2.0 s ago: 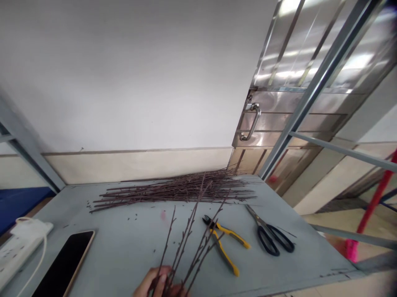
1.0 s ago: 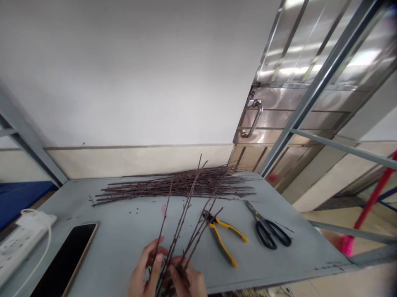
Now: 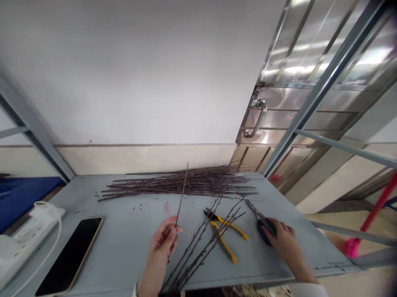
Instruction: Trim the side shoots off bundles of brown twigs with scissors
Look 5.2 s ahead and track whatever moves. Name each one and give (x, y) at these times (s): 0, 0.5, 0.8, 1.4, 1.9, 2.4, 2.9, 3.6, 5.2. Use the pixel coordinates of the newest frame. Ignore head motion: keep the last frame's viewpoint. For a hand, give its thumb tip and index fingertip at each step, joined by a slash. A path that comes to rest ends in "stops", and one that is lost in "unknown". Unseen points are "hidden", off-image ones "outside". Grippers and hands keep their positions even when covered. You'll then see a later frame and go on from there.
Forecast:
bundle of brown twigs: (187, 255) (180, 251) (178, 246) (175, 249) (179, 237) (184, 223) (186, 226) stops
scissors with dark blue handles: (262, 221) (262, 222) (264, 224) (207, 293) (220, 245) (213, 188) (207, 187) (218, 192) (240, 196)
left hand: (176, 226)/(177, 217) (184, 210)/(187, 200) (188, 207)/(193, 201) (184, 210)/(190, 199) (184, 211)/(188, 206) (184, 205)/(188, 209) (183, 209)/(188, 206) (179, 210)/(185, 207) (184, 225)/(184, 217)
right hand: (264, 223)/(266, 221) (266, 229)/(273, 232) (267, 234)/(272, 228) outside/(214, 290) (218, 251)/(218, 252) (216, 182)/(206, 204) (208, 180)/(201, 203) (214, 188)/(220, 211) (245, 194)/(228, 213)

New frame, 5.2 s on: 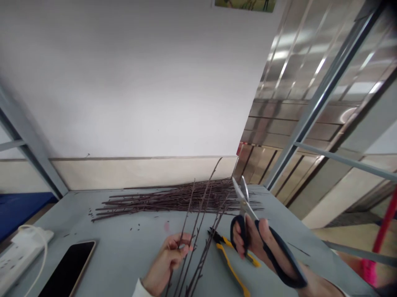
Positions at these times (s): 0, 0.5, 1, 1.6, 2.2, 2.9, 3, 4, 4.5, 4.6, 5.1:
bundle of brown twigs: (192, 254) (195, 255) (195, 256) (190, 258) (192, 256) (199, 263) (197, 262) (192, 259) stops
scissors with dark blue handles: (251, 220) (240, 207) (238, 210) (247, 211) (236, 222) (243, 220) (241, 223) (241, 224) (246, 222) (246, 219) (248, 219)
left hand: (188, 251)/(188, 241) (189, 256)/(190, 247) (191, 255)/(191, 248) (187, 251)/(187, 244) (189, 259)/(191, 255) (190, 271)/(190, 266) (189, 270)/(189, 264) (185, 254)/(188, 249) (190, 252)/(190, 246) (192, 253)/(191, 246) (193, 254)/(192, 248)
right hand: (257, 217)/(239, 239) (241, 199)/(234, 232) (238, 202)/(238, 240) (240, 207)/(242, 229) (224, 226)/(238, 232) (232, 228)/(252, 232) (231, 232)/(249, 234) (234, 231)/(246, 232) (244, 229)/(250, 220) (246, 225)/(251, 219) (255, 224)/(255, 220)

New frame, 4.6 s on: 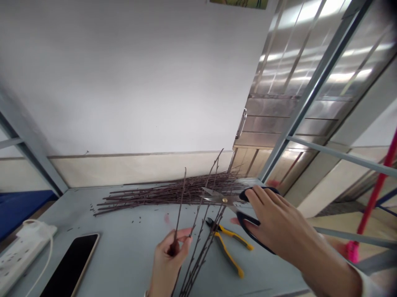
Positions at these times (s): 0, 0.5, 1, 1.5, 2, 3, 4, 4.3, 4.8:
bundle of brown twigs: (194, 243) (194, 244) (188, 241) (193, 241) (192, 243) (191, 243) (191, 244) (192, 241) (187, 239)
scissors with dark blue handles: (239, 205) (242, 206) (253, 198) (227, 193) (218, 183) (222, 215) (235, 202) (262, 197) (246, 223)
left hand: (191, 238)/(190, 234) (192, 239)/(191, 235) (185, 232)/(185, 227) (194, 238)/(194, 233) (189, 246)/(188, 228) (188, 241)/(190, 232) (185, 240)/(186, 229) (184, 233)/(186, 229) (182, 230)/(183, 226)
right hand: (240, 211)/(245, 205) (248, 210)/(248, 206) (242, 202)/(256, 209) (208, 200)/(216, 201) (202, 191)/(208, 190) (223, 219)/(223, 212) (229, 205)/(236, 209) (248, 199)/(252, 203) (228, 228)/(234, 228)

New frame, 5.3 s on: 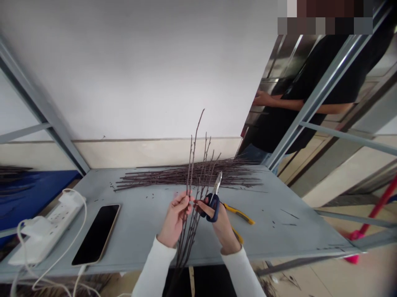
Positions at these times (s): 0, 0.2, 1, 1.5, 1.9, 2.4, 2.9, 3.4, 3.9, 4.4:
bundle of brown twigs: (193, 205) (191, 206) (195, 207) (195, 204) (195, 202) (198, 194) (200, 192) (204, 179) (209, 181) (204, 192)
scissors with dark blue handles: (215, 198) (214, 197) (222, 188) (225, 192) (229, 194) (238, 196) (250, 211) (240, 199) (241, 202) (241, 195)
left hand: (190, 197)/(191, 194) (188, 199)/(187, 190) (190, 225)/(188, 219) (190, 224)/(188, 219) (190, 223)/(187, 219) (189, 224)/(186, 220) (191, 225)/(187, 220) (197, 208)/(194, 203) (200, 213)/(198, 208) (192, 230)/(189, 227)
right hand: (199, 200)/(205, 204) (200, 200)/(206, 202) (207, 192)/(214, 192) (212, 194)/(217, 195) (214, 195)/(220, 198) (226, 202)/(233, 204) (235, 223)/(247, 211) (233, 207)/(244, 201) (234, 210)/(244, 202) (238, 201)/(244, 193)

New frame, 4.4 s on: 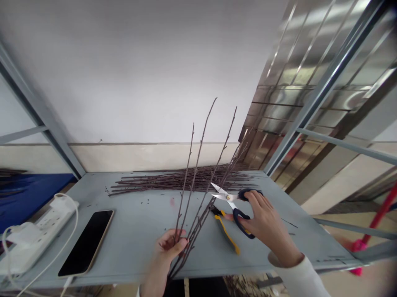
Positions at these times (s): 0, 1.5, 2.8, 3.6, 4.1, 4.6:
bundle of brown twigs: (200, 199) (195, 200) (202, 195) (205, 191) (206, 195) (207, 195)
scissors with dark blue handles: (237, 203) (241, 208) (253, 189) (258, 191) (246, 185) (247, 188)
right hand: (234, 209)/(240, 201) (235, 208)/(245, 211) (247, 195)/(259, 187) (259, 196)/(266, 190) (250, 191)/(255, 185) (251, 195)/(256, 190)

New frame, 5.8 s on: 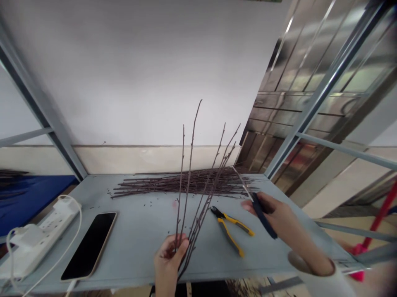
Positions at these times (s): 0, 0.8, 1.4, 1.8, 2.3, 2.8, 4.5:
bundle of brown twigs: (195, 198) (191, 199) (197, 203) (197, 197) (195, 201) (194, 199) (195, 206)
scissors with dark blue handles: (256, 203) (220, 205) (223, 204) (225, 210) (226, 214) (226, 213) (233, 230)
left hand: (187, 239)/(183, 237) (186, 225)/(183, 222) (193, 241)/(193, 230) (193, 243)/(191, 241) (193, 245)/(190, 241) (193, 241)/(190, 240) (194, 227)/(188, 223)
right hand: (242, 205)/(251, 209) (202, 206)/(211, 211) (203, 203)/(212, 209) (204, 208)/(214, 214) (204, 210)/(214, 216) (206, 210)/(216, 218) (223, 233)/(228, 221)

